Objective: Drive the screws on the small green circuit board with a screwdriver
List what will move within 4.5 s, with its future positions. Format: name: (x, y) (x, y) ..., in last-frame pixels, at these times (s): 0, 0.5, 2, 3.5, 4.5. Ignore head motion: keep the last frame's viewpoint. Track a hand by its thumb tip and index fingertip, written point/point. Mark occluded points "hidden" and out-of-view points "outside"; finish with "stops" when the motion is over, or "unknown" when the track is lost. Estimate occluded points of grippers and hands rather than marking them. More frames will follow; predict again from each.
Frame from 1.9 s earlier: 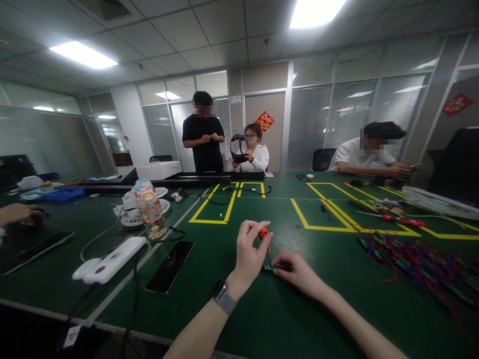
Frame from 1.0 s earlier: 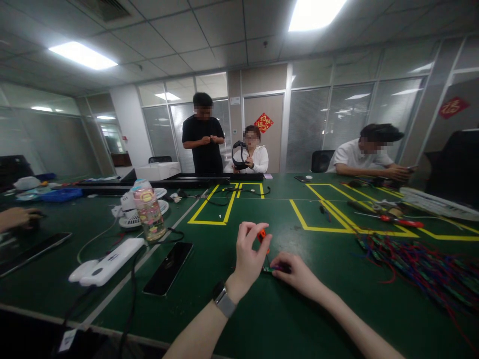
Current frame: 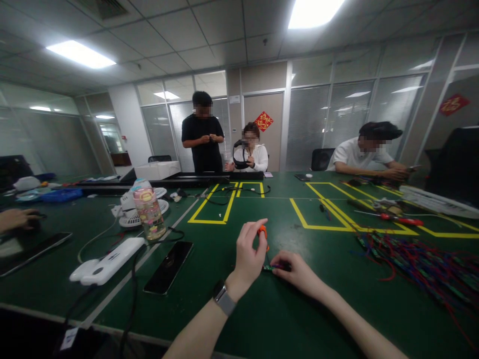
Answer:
left hand: (262, 232)/(267, 223) (259, 230)/(263, 218) (264, 233)/(265, 214) (262, 231)/(259, 217) (262, 231)/(260, 217)

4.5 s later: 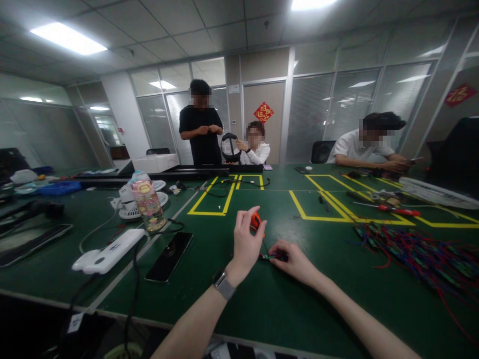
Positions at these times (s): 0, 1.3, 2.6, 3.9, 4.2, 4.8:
orange-handled screwdriver: (257, 227) (259, 250) (257, 228) (265, 230) (267, 229) (263, 229)
left hand: (261, 222)/(259, 208) (264, 257)/(265, 259) (255, 212)/(259, 215) (265, 220)/(271, 207) (269, 224)/(274, 211) (264, 220)/(268, 208)

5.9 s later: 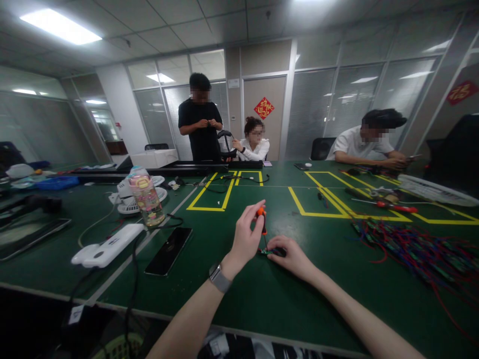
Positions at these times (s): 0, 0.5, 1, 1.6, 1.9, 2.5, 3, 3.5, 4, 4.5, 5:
left hand: (264, 217)/(267, 203) (263, 218)/(266, 202) (269, 222)/(266, 203) (267, 220)/(267, 206) (269, 221)/(269, 209) (264, 220)/(268, 202) (267, 221)/(270, 205) (266, 221)/(269, 203) (264, 220)/(266, 202) (264, 219)/(263, 200) (258, 216)/(255, 198)

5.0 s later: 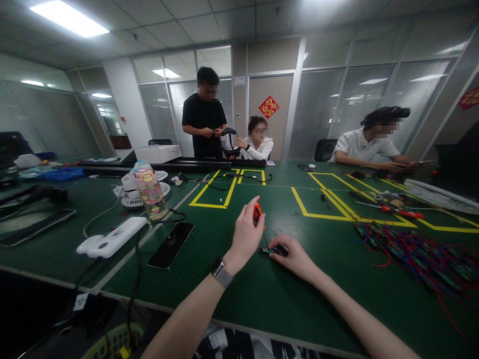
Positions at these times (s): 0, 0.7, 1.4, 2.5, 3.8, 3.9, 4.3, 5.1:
orange-handled screwdriver: (259, 219) (254, 215) (259, 244) (265, 243) (251, 232) stops
left hand: (262, 214)/(259, 197) (258, 212)/(255, 194) (266, 252)/(272, 248) (274, 250)/(271, 250) (260, 244)/(261, 237) stops

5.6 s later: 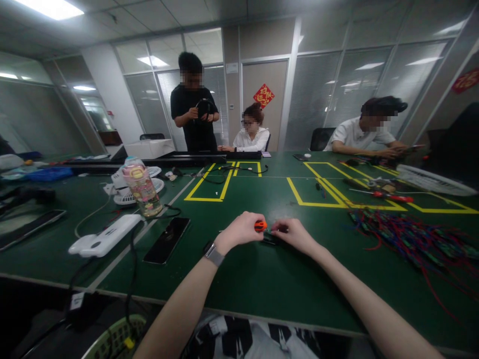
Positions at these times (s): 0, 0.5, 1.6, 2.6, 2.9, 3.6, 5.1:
orange-handled screwdriver: (252, 227) (260, 238) (247, 216) (247, 215) (247, 216) (256, 228) (263, 236)
small green circuit board with wires: (271, 237) (278, 231) (279, 216) (268, 230) (273, 222) (307, 189) (311, 186)
left hand: (263, 236)/(264, 232) (267, 243)/(273, 240) (258, 218)/(262, 214) (256, 215)/(262, 213) (256, 215)/(262, 213) (258, 229)/(272, 222) (262, 236)/(281, 231)
right hand: (273, 232)/(271, 233) (274, 229)/(269, 233) (282, 220)/(276, 221) (269, 236)/(266, 237) (274, 226)/(271, 226) (306, 188)/(304, 190) (348, 189)/(352, 185)

